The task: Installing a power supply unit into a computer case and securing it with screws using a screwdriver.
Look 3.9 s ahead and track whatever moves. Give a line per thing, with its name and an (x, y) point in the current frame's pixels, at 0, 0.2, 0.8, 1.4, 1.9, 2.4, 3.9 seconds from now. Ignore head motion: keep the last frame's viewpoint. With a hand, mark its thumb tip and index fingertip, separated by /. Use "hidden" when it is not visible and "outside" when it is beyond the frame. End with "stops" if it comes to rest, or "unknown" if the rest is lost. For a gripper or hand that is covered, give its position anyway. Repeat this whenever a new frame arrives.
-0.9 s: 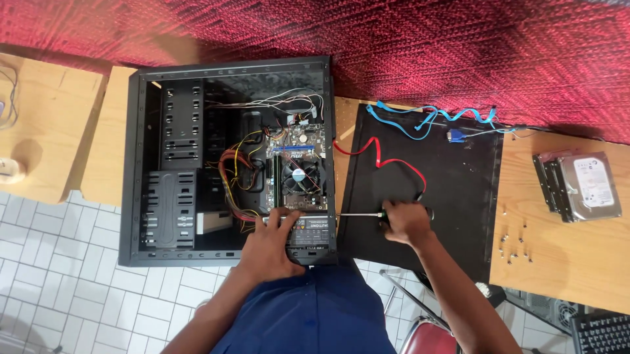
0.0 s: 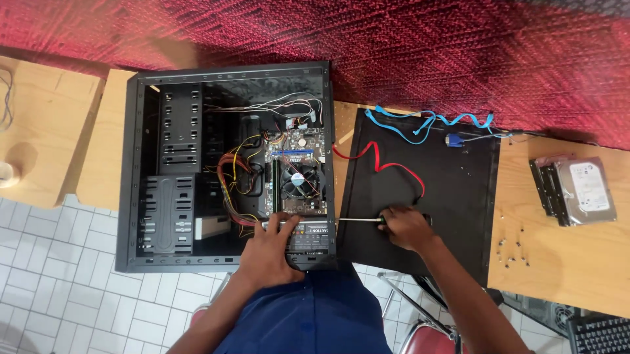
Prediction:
right hand: (380, 226)/(386, 215) (373, 223)/(383, 220) (375, 228)/(385, 218) (378, 236)/(383, 219) (377, 214)/(379, 215) (384, 232)/(383, 216) (379, 212)/(379, 214)

